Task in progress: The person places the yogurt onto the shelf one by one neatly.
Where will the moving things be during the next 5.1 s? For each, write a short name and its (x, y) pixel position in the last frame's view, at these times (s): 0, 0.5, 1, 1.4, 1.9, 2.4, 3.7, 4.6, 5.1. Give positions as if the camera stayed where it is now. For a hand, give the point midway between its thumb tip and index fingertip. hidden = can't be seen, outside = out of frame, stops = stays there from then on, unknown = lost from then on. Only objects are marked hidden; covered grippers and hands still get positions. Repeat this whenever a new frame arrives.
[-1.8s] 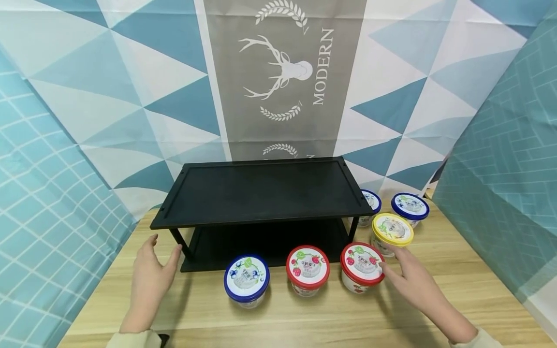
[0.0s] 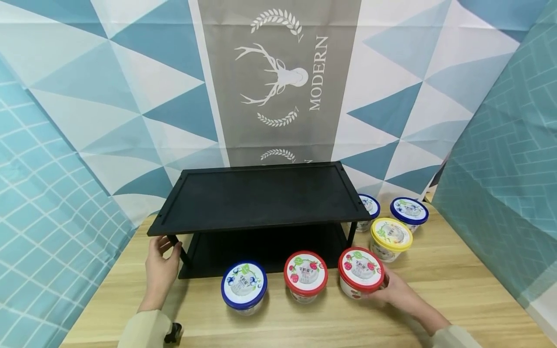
red-lidded strawberry yogurt cup: (360, 273) (360, 273) (360, 274) (363, 271) (371, 260) (375, 253) (366, 229) (350, 213) (334, 204)
right hand: (364, 277) (360, 275) (360, 278) (361, 268) (371, 262) (374, 253) (366, 228) (351, 211) (333, 202)

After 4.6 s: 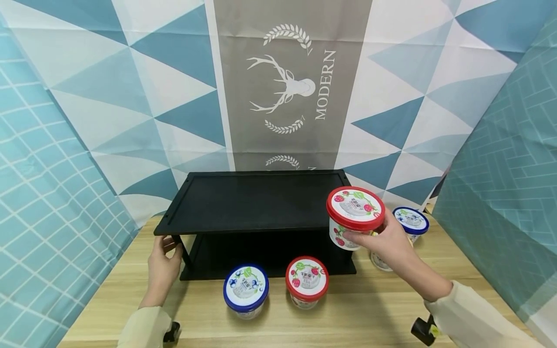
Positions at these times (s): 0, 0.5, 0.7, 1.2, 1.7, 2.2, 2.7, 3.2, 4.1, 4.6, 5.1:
red-lidded strawberry yogurt cup: (354, 217) (339, 208) (330, 204) (311, 199) (291, 193) (273, 190) (262, 190) (248, 191) (230, 191) (222, 193) (219, 193)
right hand: (354, 216) (337, 208) (330, 204) (309, 200) (289, 194) (270, 190) (258, 190) (245, 191) (227, 191) (219, 192) (214, 193)

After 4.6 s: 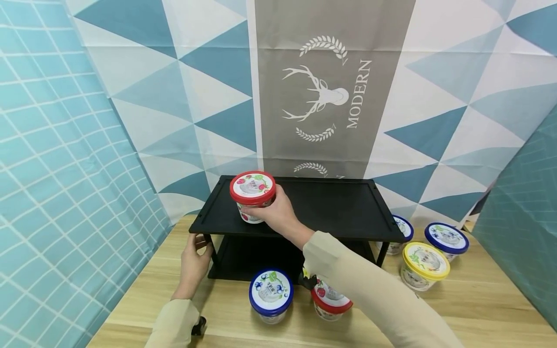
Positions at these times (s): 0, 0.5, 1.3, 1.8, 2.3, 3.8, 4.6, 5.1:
right hand: (250, 195) (246, 195) (245, 196) (246, 198) (253, 197) (315, 204) (355, 221) (375, 241)

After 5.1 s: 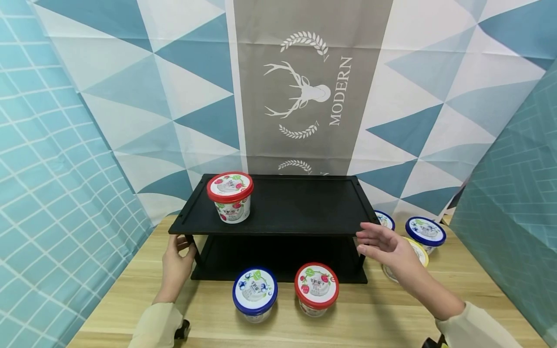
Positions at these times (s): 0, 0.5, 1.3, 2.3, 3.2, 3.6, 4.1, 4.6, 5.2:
right hand: (357, 237) (355, 260) (339, 283) (324, 293) (318, 293) (315, 293) (314, 292) (315, 292) (321, 286)

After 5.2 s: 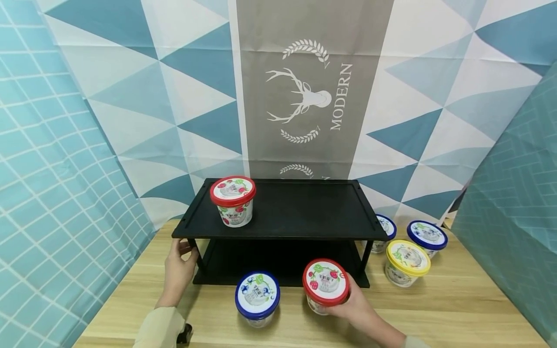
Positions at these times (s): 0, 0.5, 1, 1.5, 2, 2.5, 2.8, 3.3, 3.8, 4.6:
red-lidded strawberry yogurt cup: (326, 286) (329, 281) (328, 278) (328, 273) (330, 266) (330, 259) (328, 254) (328, 250) (329, 248) (329, 246)
right hand: (324, 290) (327, 285) (326, 281) (326, 274) (326, 267) (326, 259) (326, 255) (325, 251) (326, 250) (326, 246)

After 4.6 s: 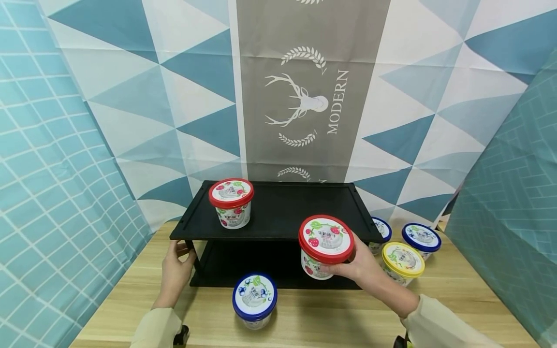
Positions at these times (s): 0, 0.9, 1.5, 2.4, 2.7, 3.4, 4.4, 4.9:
red-lidded strawberry yogurt cup: (326, 246) (323, 242) (323, 237) (322, 227) (322, 222) (320, 211) (313, 203) (307, 203)
right hand: (323, 247) (321, 242) (320, 238) (320, 228) (320, 224) (317, 213) (310, 203) unknown

